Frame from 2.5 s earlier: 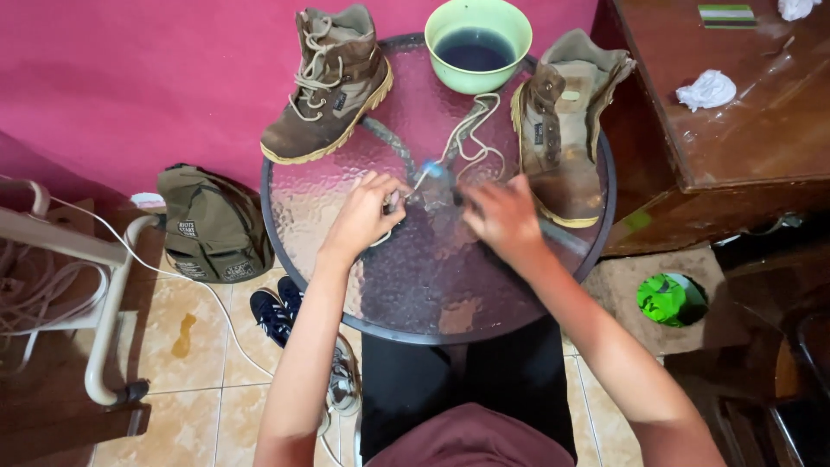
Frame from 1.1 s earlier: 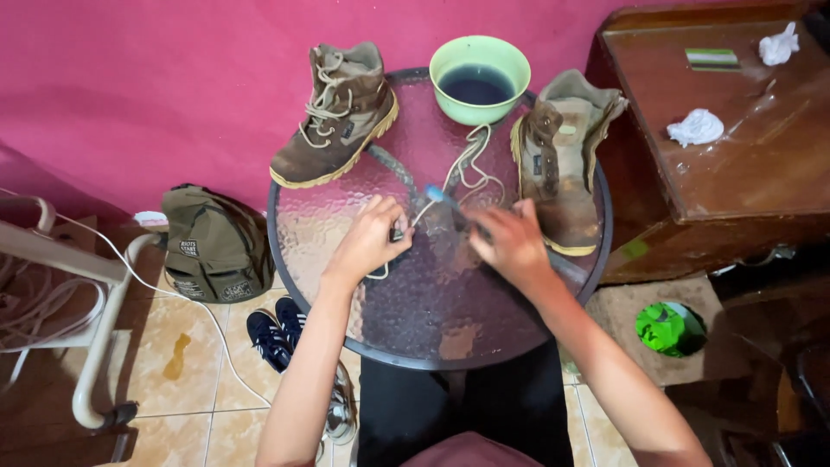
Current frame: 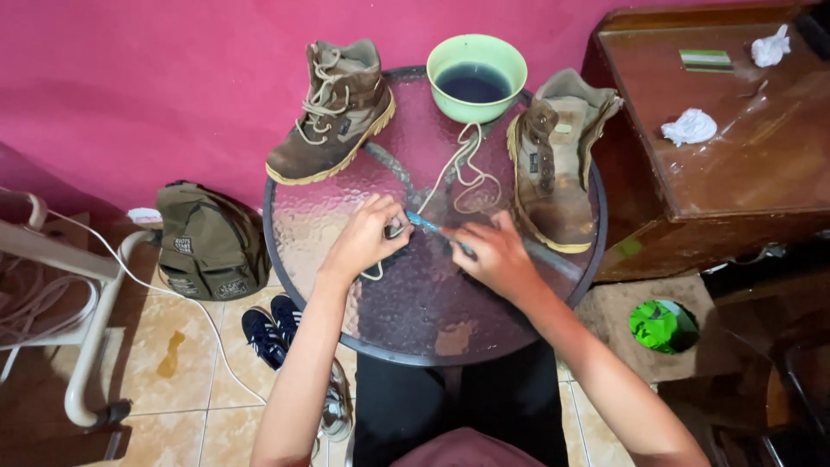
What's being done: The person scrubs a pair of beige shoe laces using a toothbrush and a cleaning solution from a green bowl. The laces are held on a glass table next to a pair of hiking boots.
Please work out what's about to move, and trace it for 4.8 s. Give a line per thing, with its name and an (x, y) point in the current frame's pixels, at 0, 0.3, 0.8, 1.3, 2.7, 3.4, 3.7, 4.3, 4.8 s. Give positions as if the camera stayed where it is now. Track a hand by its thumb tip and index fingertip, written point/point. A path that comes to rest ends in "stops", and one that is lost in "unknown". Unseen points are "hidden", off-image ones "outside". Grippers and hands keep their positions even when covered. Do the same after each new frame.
blue toothbrush: (436, 230) (435, 226) (449, 208) (439, 219) (442, 213) (435, 228) (433, 230) (439, 225) (449, 213)
beige shoelace: (450, 169) (449, 166) (442, 165) (438, 172) stops
right hand: (452, 243)/(446, 238) (451, 243)/(450, 234) (464, 228)/(458, 216) (455, 238)/(451, 227) (460, 241)/(456, 227) (451, 246)/(450, 238) (452, 247)/(443, 238) (454, 241)/(448, 231) (464, 234)/(454, 221)

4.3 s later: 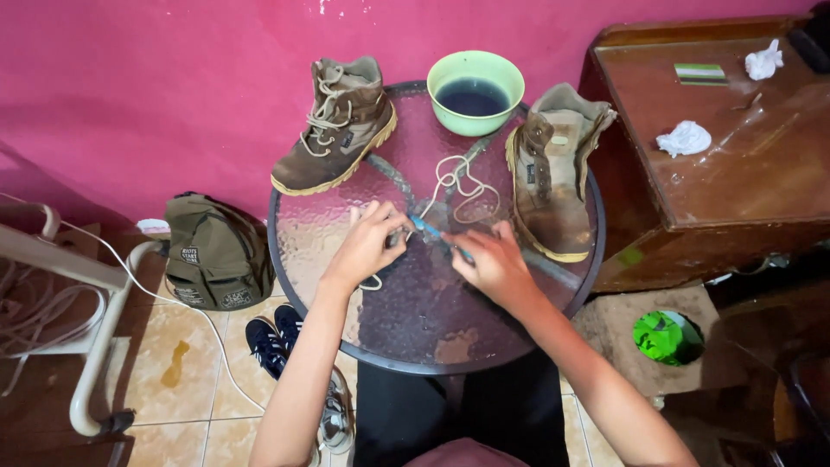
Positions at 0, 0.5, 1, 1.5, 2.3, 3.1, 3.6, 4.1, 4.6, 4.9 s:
blue toothbrush: (440, 235) (449, 223) (452, 221) (443, 231) (461, 210) (480, 99) (471, 101) (469, 120) (446, 214) (459, 212)
beige shoelace: (437, 189) (436, 189) (433, 194) (436, 197) (437, 202) (433, 199) (430, 203) (436, 200) (434, 202) (433, 207)
right hand: (454, 251)/(448, 241) (464, 244)/(454, 231) (461, 241)/(460, 225) (456, 255)/(458, 243) (472, 230)/(469, 215) (488, 101)/(499, 85) (481, 109)/(480, 101) (480, 132)/(476, 122) (464, 236)/(459, 219) (475, 230)/(469, 219)

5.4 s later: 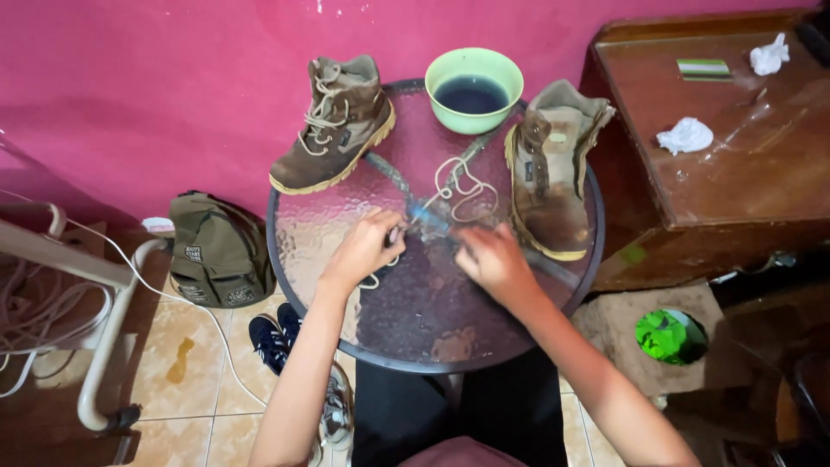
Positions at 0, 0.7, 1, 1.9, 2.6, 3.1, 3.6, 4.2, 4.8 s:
blue toothbrush: (441, 226) (457, 214) (449, 223) (436, 238) (445, 219) (430, 232) (448, 215) (451, 216) (455, 212)
beige shoelace: (434, 198) (427, 211) (418, 218) (418, 213) (410, 217) (416, 210) stops
left hand: (403, 242)/(400, 239) (407, 246)/(394, 238) (403, 242)/(405, 225) (410, 237)/(396, 236) (400, 246)/(396, 227) (400, 246)/(393, 234) (399, 242)/(392, 234) (403, 235)/(386, 235) (399, 238)/(387, 224)
right hand: (457, 250)/(456, 236) (466, 239)/(460, 225) (466, 242)/(459, 230) (452, 258)/(449, 248) (466, 240)/(461, 231) (454, 250)/(449, 242) (467, 239)/(459, 227) (469, 240)/(463, 227) (471, 232)/(466, 221)

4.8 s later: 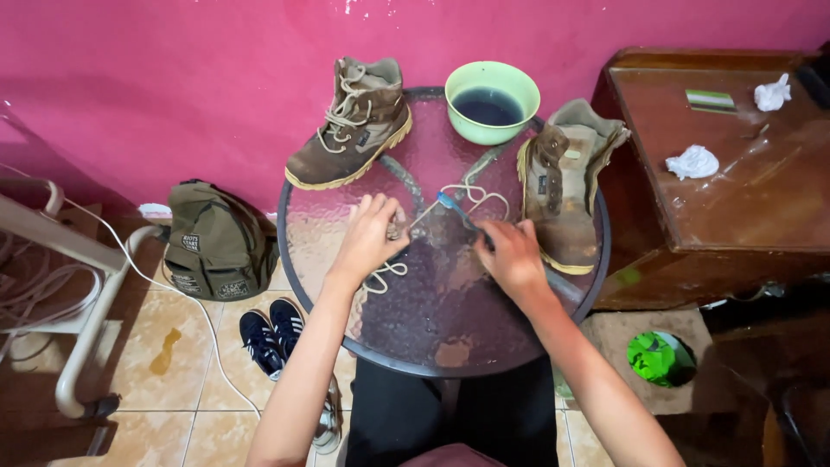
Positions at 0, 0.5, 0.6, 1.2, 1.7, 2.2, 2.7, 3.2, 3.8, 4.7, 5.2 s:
blue toothbrush: (464, 217) (441, 235) (463, 214) (444, 227) (453, 222) (452, 225) (452, 222) (443, 233) (446, 224) (467, 215) (443, 229)
beige shoelace: (424, 213) (426, 210) (425, 216) (427, 213) (420, 222) (419, 222) (418, 222) (422, 216) (415, 220) (423, 217) (409, 226)
right hand: (479, 237)/(475, 226) (460, 255)/(455, 243) (477, 235)/(471, 224) (463, 253)/(458, 237) (470, 249)/(464, 233) (468, 245)/(464, 234) (471, 248)/(464, 233) (464, 257)/(455, 243) (466, 250)/(458, 235) (477, 234)/(474, 222) (462, 252)/(454, 237)

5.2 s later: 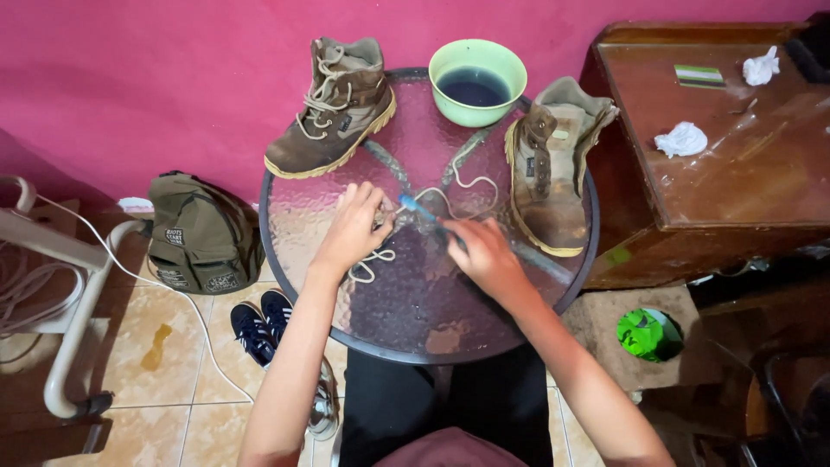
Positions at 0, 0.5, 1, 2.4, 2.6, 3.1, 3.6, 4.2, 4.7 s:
blue toothbrush: (431, 217) (439, 207) (449, 200) (451, 197) (445, 204) (442, 210) (441, 209) (435, 214) (444, 207)
left hand: (392, 223)/(381, 212) (391, 223)/(396, 213) (396, 225)/(387, 217) (392, 231)/(399, 214) (392, 231)/(398, 214) (400, 226)/(390, 220) (397, 228)/(389, 220) (399, 225)/(393, 217) (402, 222)/(384, 224)
right hand: (450, 240)/(442, 225) (458, 233)/(449, 218) (462, 220)/(460, 205) (470, 222)/(464, 211) (464, 228)/(457, 214) (459, 235)/(454, 220) (457, 229)/(453, 216) (455, 237)/(450, 224) (462, 235)/(454, 218)

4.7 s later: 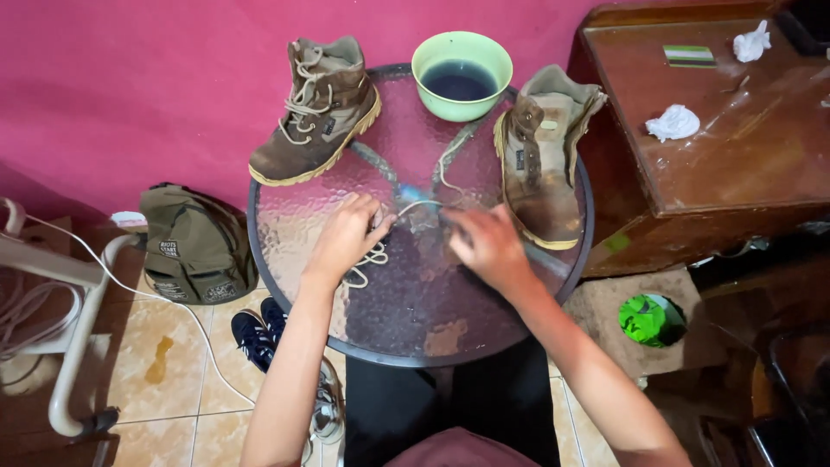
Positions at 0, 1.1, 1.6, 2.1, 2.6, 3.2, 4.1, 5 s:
blue toothbrush: (434, 206) (440, 203) (424, 215) (443, 196) (417, 220) (414, 222) (434, 202) (444, 198)
beige shoelace: (394, 217) (389, 213) (386, 216) (390, 211) (381, 222) (379, 236) (380, 228) (383, 229)
right hand: (454, 233)/(445, 216) (456, 230)/(451, 214) (449, 239)/(440, 227) (462, 217)/(455, 208) (443, 242)/(430, 231) (439, 239)/(431, 230) (450, 230)/(443, 216) (458, 223)/(449, 206)

